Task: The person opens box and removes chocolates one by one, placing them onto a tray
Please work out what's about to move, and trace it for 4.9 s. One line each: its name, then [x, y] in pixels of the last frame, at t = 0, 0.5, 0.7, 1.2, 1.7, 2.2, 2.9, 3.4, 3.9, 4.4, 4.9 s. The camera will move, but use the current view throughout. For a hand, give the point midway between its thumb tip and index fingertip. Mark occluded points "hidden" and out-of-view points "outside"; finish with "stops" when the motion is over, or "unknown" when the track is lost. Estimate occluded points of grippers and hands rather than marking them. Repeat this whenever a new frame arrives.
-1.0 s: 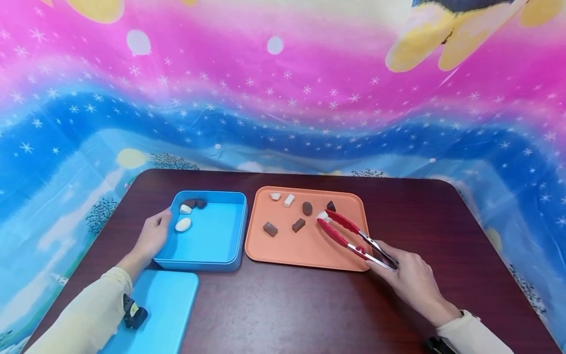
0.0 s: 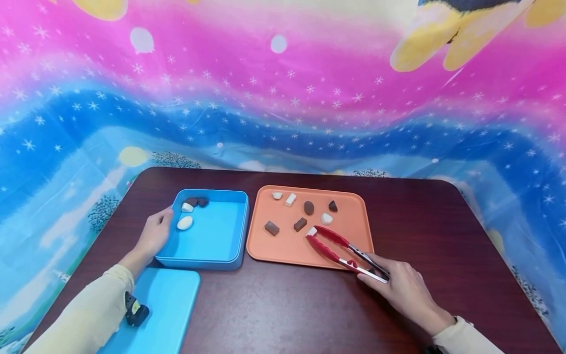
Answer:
red-tipped metal tongs: [349, 256] [347, 256] [347, 256] [347, 251] [344, 244] [330, 239] [298, 230] [272, 233] [248, 228] [242, 219] [236, 214]
right hand: [365, 265] [362, 268] [361, 269] [360, 261] [359, 253] [343, 250] [311, 243] [284, 242] [265, 243] [250, 225] [244, 219]

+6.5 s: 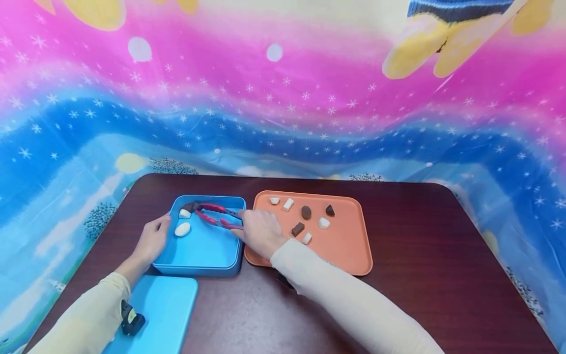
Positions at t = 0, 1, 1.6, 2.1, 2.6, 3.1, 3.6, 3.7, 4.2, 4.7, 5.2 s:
red-tipped metal tongs: [225, 217] [232, 229] [247, 234] [262, 239] [278, 240] [297, 242] [316, 242] [320, 243] [339, 245] [360, 244] [374, 250]
dark round chocolate: [197, 207] [197, 215] [209, 219] [222, 221] [238, 221] [257, 219] [274, 218] [279, 218] [299, 217] [320, 214] [336, 219]
right hand: [236, 226] [248, 237] [262, 243] [276, 247] [294, 251] [314, 252] [332, 253] [337, 254] [356, 257] [377, 257] [391, 261]

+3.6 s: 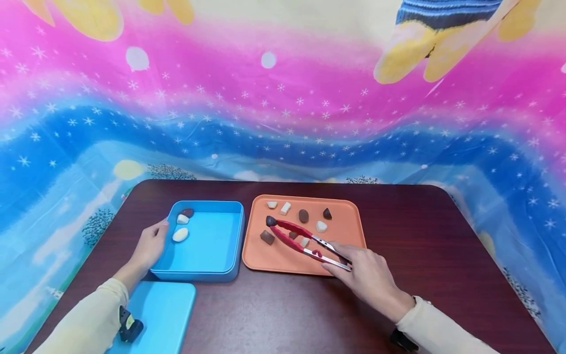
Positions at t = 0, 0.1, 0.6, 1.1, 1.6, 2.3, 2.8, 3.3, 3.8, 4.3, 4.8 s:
red-tipped metal tongs: [312, 245] [316, 246] [336, 247] [356, 246] [371, 252] [359, 267] [360, 265] [360, 257] [335, 249] [309, 249] [288, 250]
dark round chocolate: [271, 221] [276, 221] [295, 220] [316, 216] [332, 221] [318, 241] stops
right hand: [329, 255] [334, 256] [353, 259] [373, 259] [387, 263] [375, 275] [378, 275] [374, 268] [348, 257] [318, 256] [301, 257]

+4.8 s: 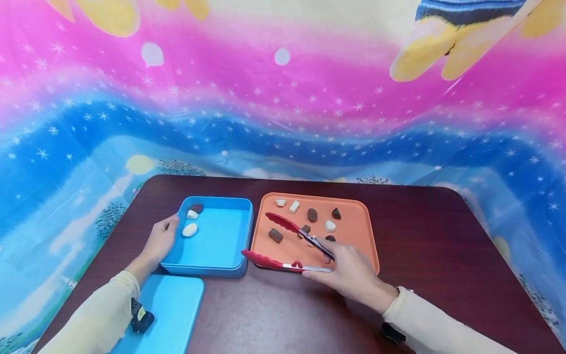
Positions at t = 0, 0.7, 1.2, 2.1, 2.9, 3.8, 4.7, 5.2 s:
red-tipped metal tongs: [297, 249] [268, 243] [246, 244] [225, 238] [221, 233] [233, 236] [276, 245] [297, 241]
white oval chocolate: [190, 229] [190, 229] [190, 229] [190, 229] [190, 226] [196, 224] [236, 228] [257, 221]
right hand: [310, 256] [281, 250] [259, 248] [235, 242] [233, 239] [246, 242] [292, 252] [312, 247]

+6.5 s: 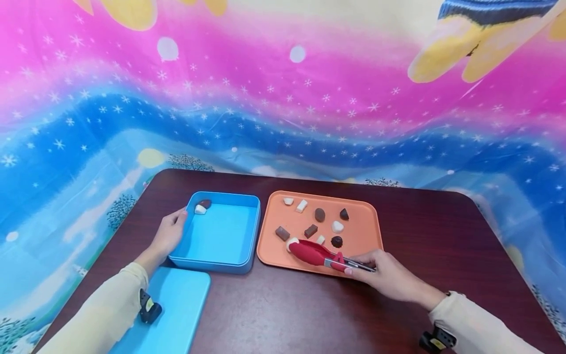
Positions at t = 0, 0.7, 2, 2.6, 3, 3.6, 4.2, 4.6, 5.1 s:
red-tipped metal tongs: [333, 260] [333, 258] [315, 236] [292, 232] [274, 226] [254, 227] [242, 219] [241, 218] [239, 214]
right hand: [346, 268] [345, 267] [326, 246] [301, 240] [285, 235] [273, 244] [254, 226] [251, 226] [247, 222]

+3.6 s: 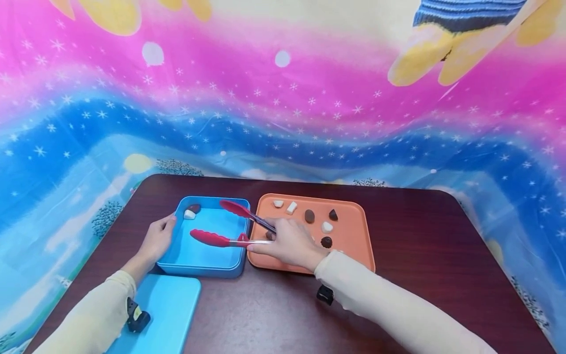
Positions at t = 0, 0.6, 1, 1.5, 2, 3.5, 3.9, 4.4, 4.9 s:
red-tipped metal tongs: [243, 229] [232, 222] [230, 221] [228, 217] [222, 216] [223, 217] [223, 215] [214, 218] [217, 220]
right hand: [262, 245] [243, 228] [240, 229] [237, 225] [233, 221] [235, 223] [234, 220] [227, 225] [230, 231]

